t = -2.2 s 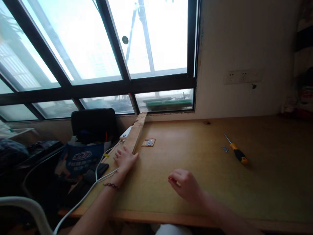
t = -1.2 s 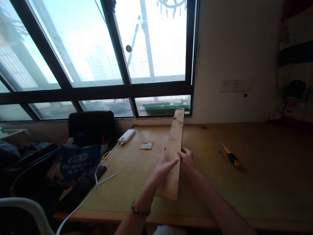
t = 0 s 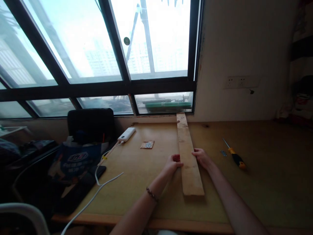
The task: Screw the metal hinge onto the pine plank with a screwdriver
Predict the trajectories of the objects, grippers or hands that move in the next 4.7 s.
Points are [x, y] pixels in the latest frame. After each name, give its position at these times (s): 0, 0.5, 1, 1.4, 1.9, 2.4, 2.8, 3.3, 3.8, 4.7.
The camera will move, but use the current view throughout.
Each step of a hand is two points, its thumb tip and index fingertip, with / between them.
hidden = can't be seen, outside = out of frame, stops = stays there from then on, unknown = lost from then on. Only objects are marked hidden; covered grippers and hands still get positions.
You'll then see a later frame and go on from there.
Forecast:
metal hinge: [148, 144] [148, 144] [149, 144] [158, 145] [179, 152] [185, 151] [191, 145] [181, 135] [179, 135] [177, 136]
small thin wood piece: [145, 145] [145, 145] [147, 143] [157, 146] [176, 148] [178, 144] [167, 139] [172, 135] stops
left hand: [184, 165]/[183, 156] [178, 156]/[176, 152] [152, 147]/[148, 144] [160, 148]/[158, 146] [181, 158]/[177, 148] [182, 152]/[182, 157] [172, 140]/[170, 145] [178, 138]/[176, 139] stops
right hand: [192, 154]/[188, 151] [192, 152]/[189, 149] [191, 151]/[189, 148] [194, 148]/[194, 144] [179, 153]/[179, 152] [182, 153]/[183, 151] [190, 144]/[190, 144] [181, 135]/[182, 132] [181, 135]/[180, 133] [180, 137]/[178, 135]

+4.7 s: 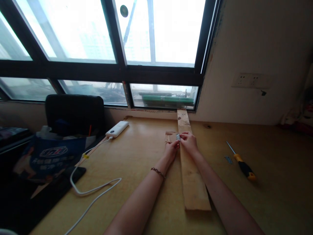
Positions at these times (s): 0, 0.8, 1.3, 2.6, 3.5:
right hand: [181, 138]/[179, 135] [181, 138]/[179, 136] [181, 138]/[179, 137] [192, 139]/[190, 135] [222, 152]/[219, 151]

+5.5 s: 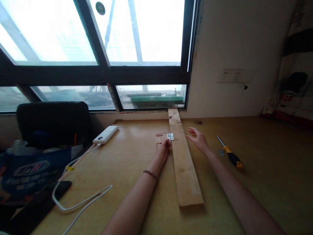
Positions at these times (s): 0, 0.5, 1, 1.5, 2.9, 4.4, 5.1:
small metal screw: hidden hidden hidden [192, 134] [172, 134] hidden hidden
left hand: [169, 140]/[168, 139] [169, 140]/[168, 140] [169, 140]/[168, 140] [170, 140]/[168, 140] [170, 140]/[169, 139] [170, 140]/[169, 140] [163, 142]/[158, 143]
right hand: [188, 136]/[189, 129] [222, 144]/[221, 143] [219, 150]/[220, 149] [191, 135]/[191, 134] [172, 136]/[172, 132] [171, 146]/[175, 125] [169, 143]/[171, 128]

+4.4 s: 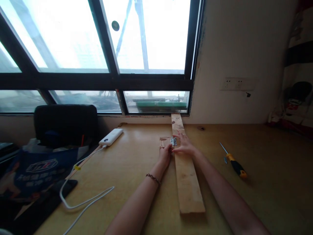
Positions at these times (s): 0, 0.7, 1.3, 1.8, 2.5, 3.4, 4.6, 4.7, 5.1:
yellow and black screwdriver: [234, 163] [234, 163] [237, 165] [183, 114] [155, 122] [163, 122] [167, 119] [166, 120] [160, 117]
left hand: [172, 144]/[171, 144] [165, 145]/[161, 146] [236, 162]/[237, 164] [190, 116]/[187, 114] [160, 114]/[156, 119] [171, 120]/[165, 119] [172, 123]/[169, 119] [170, 124]/[168, 119] [165, 120]/[163, 115]

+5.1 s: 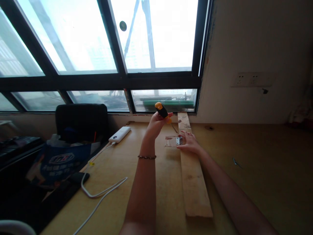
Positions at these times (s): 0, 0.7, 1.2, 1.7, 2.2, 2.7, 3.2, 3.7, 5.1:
yellow and black screwdriver: [165, 116] [169, 117] [172, 117] [173, 118] [175, 118] [177, 120] [177, 118] [176, 119] [180, 119]
left hand: [171, 119]/[168, 114] [175, 121]/[171, 117] [179, 121]/[175, 117] [179, 122]/[175, 117] [179, 123]/[176, 118] [184, 122]/[178, 118] [182, 123]/[177, 117] [183, 120]/[176, 117] [185, 122]/[180, 116]

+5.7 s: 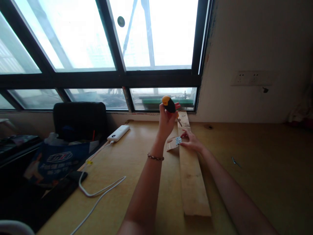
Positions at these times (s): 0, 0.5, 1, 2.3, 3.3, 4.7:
yellow and black screwdriver: [172, 110] [198, 140] [218, 160] [221, 166] stops
left hand: [178, 113]/[173, 103] [196, 141]/[204, 138] [188, 162]/[188, 152] [172, 155]/[171, 149] [175, 142]/[175, 142] [177, 145]/[175, 142]
right hand: [181, 144]/[181, 130] [197, 136]/[190, 135] [214, 147]/[214, 153] [223, 154]/[226, 157] [231, 157]/[228, 155] [180, 140]/[179, 139]

